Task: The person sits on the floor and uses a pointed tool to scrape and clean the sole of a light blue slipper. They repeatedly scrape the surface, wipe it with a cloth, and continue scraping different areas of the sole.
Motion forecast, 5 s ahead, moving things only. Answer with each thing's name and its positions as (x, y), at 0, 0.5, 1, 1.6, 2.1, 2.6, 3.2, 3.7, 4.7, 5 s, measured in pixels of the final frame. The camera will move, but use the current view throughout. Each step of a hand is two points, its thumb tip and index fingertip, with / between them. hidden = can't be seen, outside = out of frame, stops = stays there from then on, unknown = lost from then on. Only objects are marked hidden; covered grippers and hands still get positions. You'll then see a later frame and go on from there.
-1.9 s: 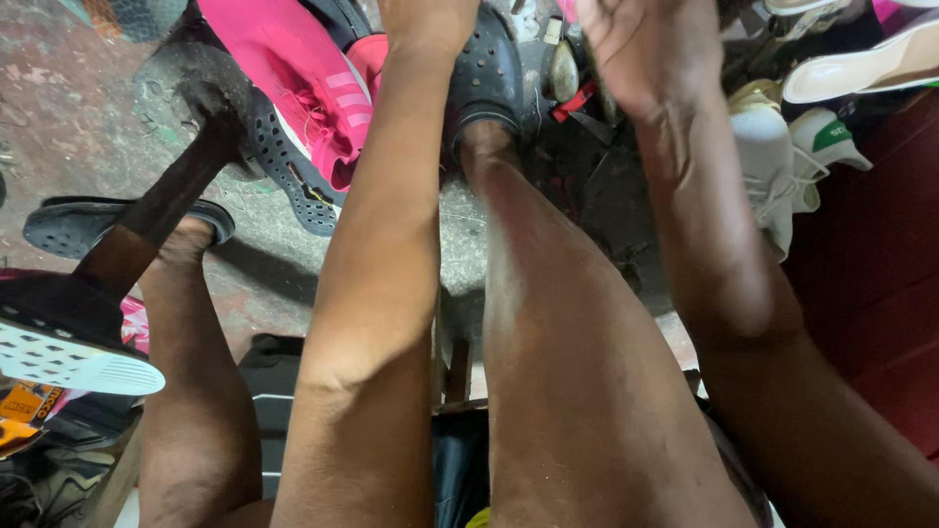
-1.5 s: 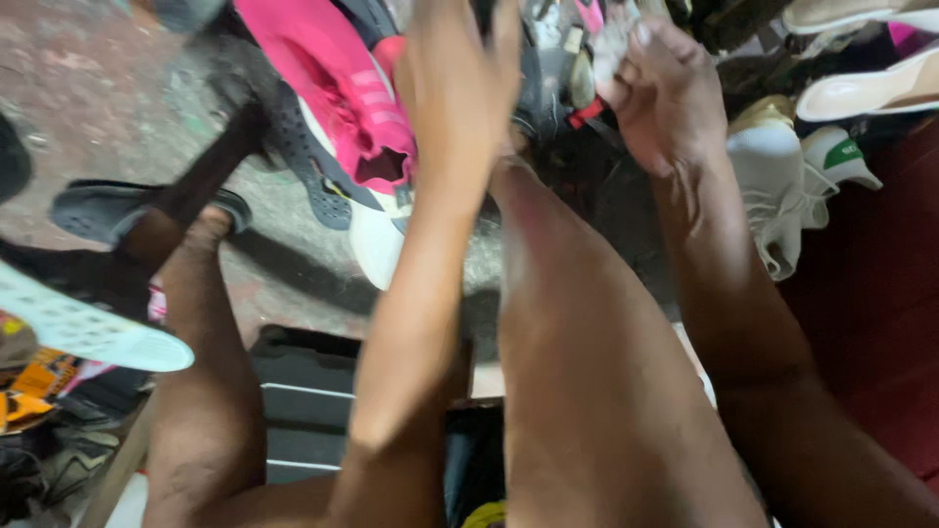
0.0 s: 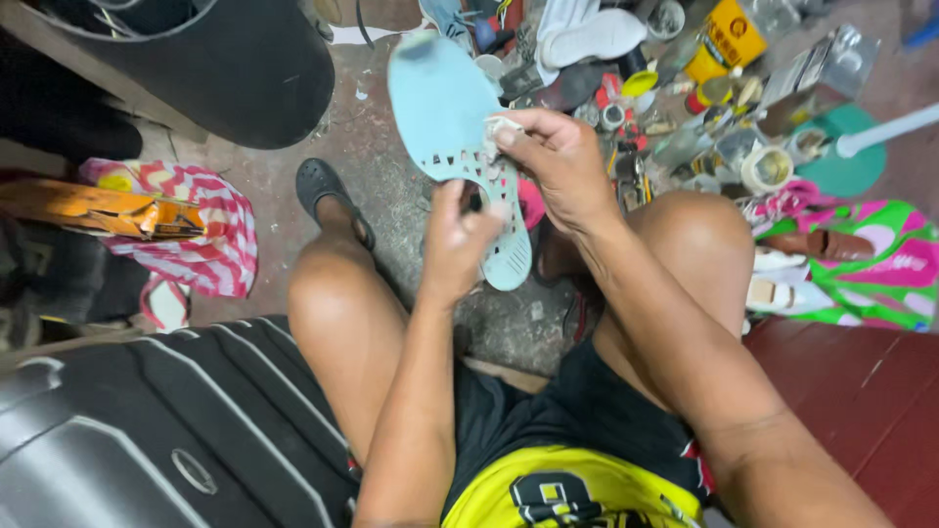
light blue perforated slipper sole: (458, 147) (425, 180) (457, 198) (464, 211) (441, 199) (439, 205) (420, 188) (431, 196) (404, 198) (414, 170)
small whitish cloth: (502, 135) (460, 177) (451, 164) (429, 158) (453, 177) (460, 209) (476, 181) (452, 201) (456, 225) (460, 190)
left hand: (496, 209)/(471, 159) (326, 196)/(389, 113) (412, 182)/(451, 133) (425, 184)/(463, 144) (382, 189)/(416, 137) (380, 189)/(415, 141) (337, 189)/(389, 126) (377, 189)/(424, 134) (324, 197)/(389, 138) (321, 175)/(391, 115)
right hand: (503, 136)/(493, 121) (459, 183)/(455, 166) (448, 171)/(450, 162) (439, 167)/(441, 156) (457, 194)/(456, 181) (466, 215)/(465, 203) (489, 182)/(487, 174) (448, 208)/(450, 193) (473, 235)/(469, 223) (482, 190)/(479, 187)

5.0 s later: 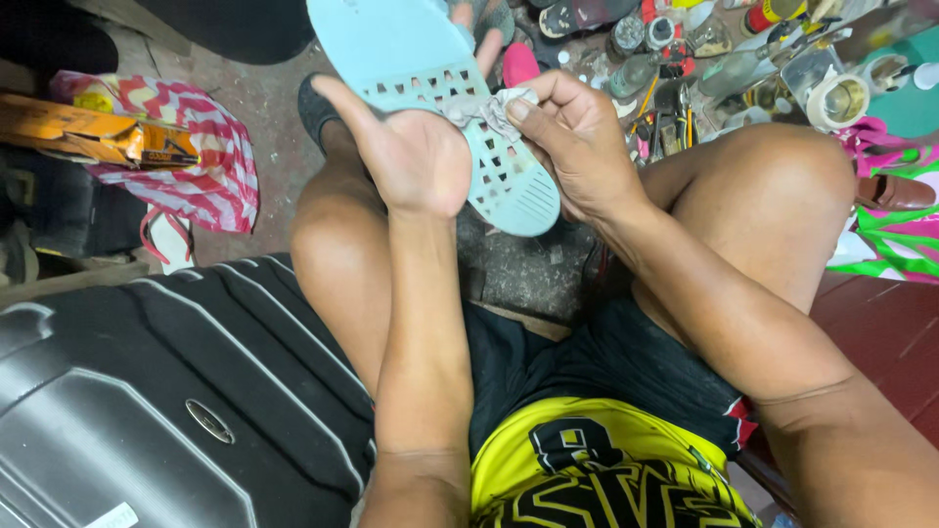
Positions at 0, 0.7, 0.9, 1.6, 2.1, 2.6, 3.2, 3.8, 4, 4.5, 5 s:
light blue perforated slipper sole: (433, 85) (462, 106) (456, 109) (447, 103) (444, 95) (428, 99) (441, 95) (425, 103) (420, 97) (412, 128) (438, 101)
small whitish cloth: (491, 111) (488, 139) (470, 145) (456, 199) (442, 206) (442, 192) (434, 206) (466, 178) (452, 197) (436, 170) (462, 139)
left hand: (315, 87)/(404, 7) (395, 111)/(481, 63) (393, 122)/(481, 76) (375, 104)/(447, 42) (377, 102)/(447, 46) (363, 100)/(417, 44) (382, 91)/(442, 37) (385, 102)/(425, 45) (385, 110)/(431, 52) (375, 123)/(400, 61) (413, 70)/(453, 40)
right hand: (519, 113)/(516, 108) (479, 146)/(490, 127) (473, 153)/(476, 134) (454, 219)/(454, 202) (452, 228)/(448, 202) (455, 217)/(461, 202) (445, 229)/(452, 215) (466, 159)/(477, 145) (461, 179)/(469, 164) (463, 218)/(468, 203) (447, 111)/(458, 96)

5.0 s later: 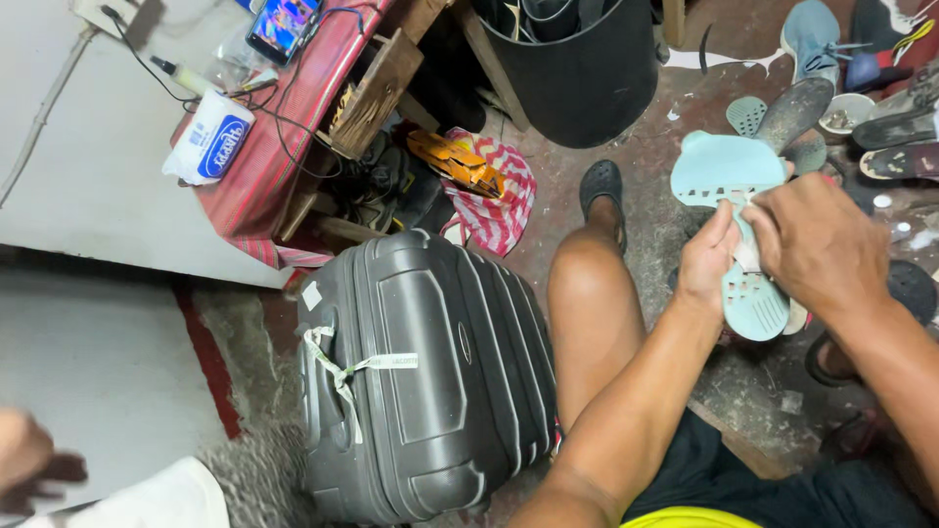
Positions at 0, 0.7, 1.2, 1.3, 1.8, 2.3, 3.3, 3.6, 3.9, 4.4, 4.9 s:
light blue perforated slipper sole: (737, 208) (714, 200) (726, 205) (728, 200) (759, 140) (744, 129) (784, 115) stops
small whitish cloth: (748, 242) (734, 261) outside outside hidden hidden hidden hidden hidden hidden hidden
dark pointed metal scraping tool: hidden hidden hidden hidden hidden hidden outside (911, 118) (894, 141) (905, 117) (906, 114)
left hand: (726, 181)/(772, 167) (702, 194)/(750, 164) (723, 191)/(725, 192) (728, 187)/(724, 191) (750, 148)/(746, 152) (747, 136)/(738, 127) (794, 106)/(772, 100) (794, 106)/(782, 112) stops
right hand: (744, 216)/(761, 208) (746, 265)/(749, 252) outside outside outside outside outside (845, 121)/(869, 115) (842, 137)/(859, 128) (855, 111)/(875, 100) (850, 112)/(868, 97)

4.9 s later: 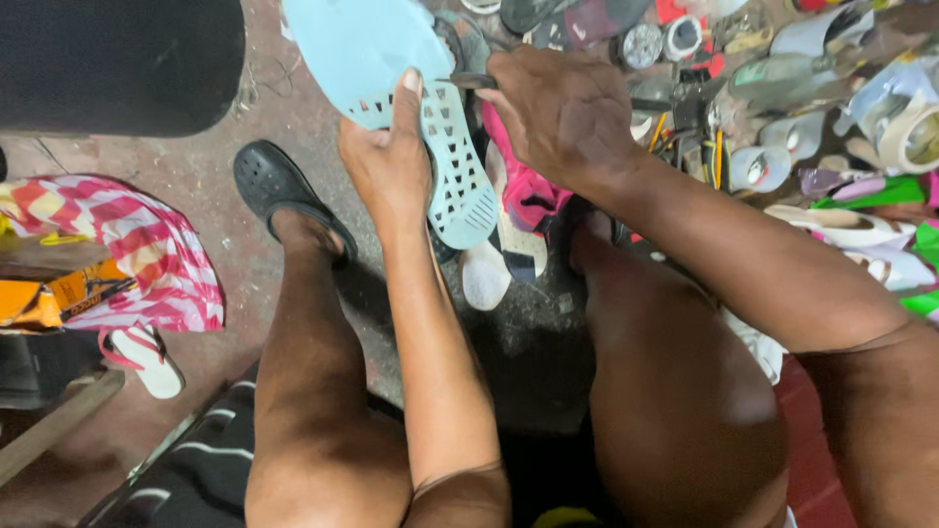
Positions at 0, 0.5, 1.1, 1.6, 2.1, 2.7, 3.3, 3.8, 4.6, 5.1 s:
light blue perforated slipper sole: (396, 88) (397, 87) (391, 95) (398, 99) (406, 96) (412, 101) (403, 103) (410, 116) stops
dark pointed metal scraping tool: (555, 92) (553, 82) (549, 95) (547, 83) (523, 105) (522, 115) (525, 114) (505, 114) (497, 103) (501, 104)
left hand: (407, 78)/(397, 77) (407, 80)/(393, 76) (401, 80)/(393, 78) (379, 82)/(380, 78) (371, 83)/(375, 77) (374, 81)/(367, 68) (373, 83)/(385, 75) (377, 89)/(395, 88) (361, 96)/(394, 87) (366, 95)/(406, 92)
right hand: (488, 97)/(500, 74) (487, 98)/(499, 76) (481, 103)/(493, 78) (473, 104)/(489, 82) (460, 107)/(478, 96) (450, 116)/(463, 89) (456, 117)/(478, 99) (441, 120)/(460, 102) (437, 124)/(456, 110) (439, 133)/(459, 123)

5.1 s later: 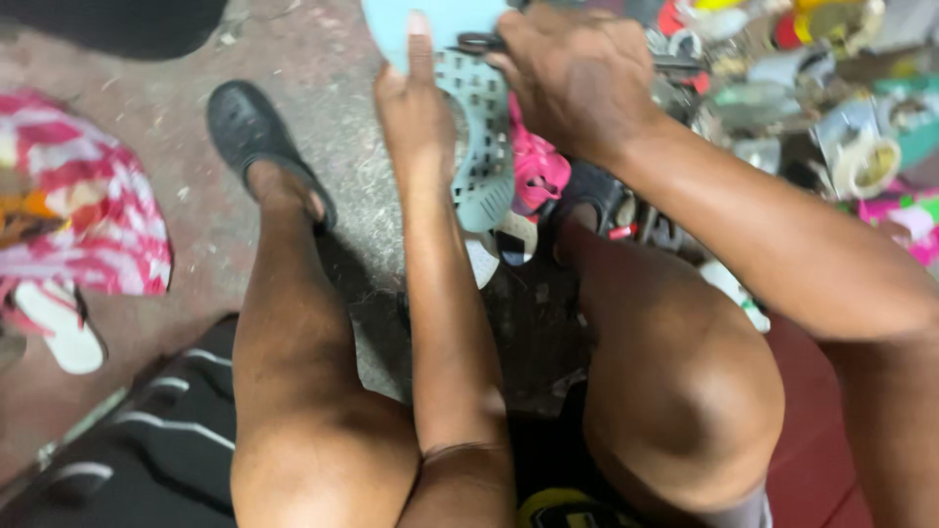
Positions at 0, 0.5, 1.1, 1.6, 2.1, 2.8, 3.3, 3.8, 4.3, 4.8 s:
dark pointed metal scraping tool: (569, 54) (571, 108) (597, 71) (608, 74) (604, 81) (591, 109) (587, 108) (603, 80) (581, 102) (588, 53)
left hand: (409, 26)/(443, 38) (391, 25)/(426, 29) (428, 25)/(429, 24) (434, 20)/(430, 19) (435, 18)/(431, 20) (431, 24)/(422, 26) (428, 29)/(422, 32) (432, 29)/(425, 31) (425, 36)/(428, 34) (401, 36)/(428, 47)
right hand: (494, 77)/(519, 70) (503, 102)/(522, 80) (535, 84)/(545, 59) (543, 91)/(550, 56) (550, 90)/(555, 70) (539, 122)/(546, 88) (527, 101)/(536, 79) (547, 87)/(551, 64) (520, 104)/(530, 79) (525, 66)/(539, 49)

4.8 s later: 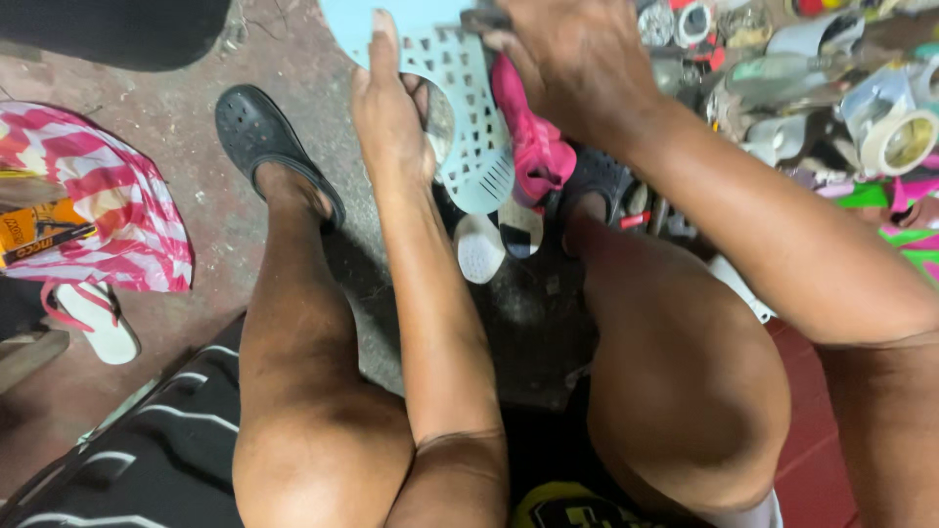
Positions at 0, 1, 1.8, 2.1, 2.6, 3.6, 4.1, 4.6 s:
light blue perforated slipper sole: (434, 47) (418, 40) (426, 31) (424, 40) (429, 57) (391, 46) (400, 17) (400, 34)
dark pointed metal scraping tool: (565, 32) (575, 51) (583, 83) (569, 108) (563, 115) (578, 113) (576, 59) (590, 110)
left hand: (382, 26)/(412, 36) (370, 21)/(406, 35) (407, 10)/(409, 0) (399, 20)/(405, 6) (395, 24)/(409, 27) (406, 24)/(401, 60) (437, 9)/(414, 21) (437, 6)/(412, 51)
right hand: (501, 49)/(515, 31) (500, 73)/(511, 51) (517, 87)/(520, 55) (511, 107)/(514, 78) (501, 121)/(514, 101) (514, 119)/(517, 100) (514, 92)/(526, 67) (527, 119)/(532, 92)

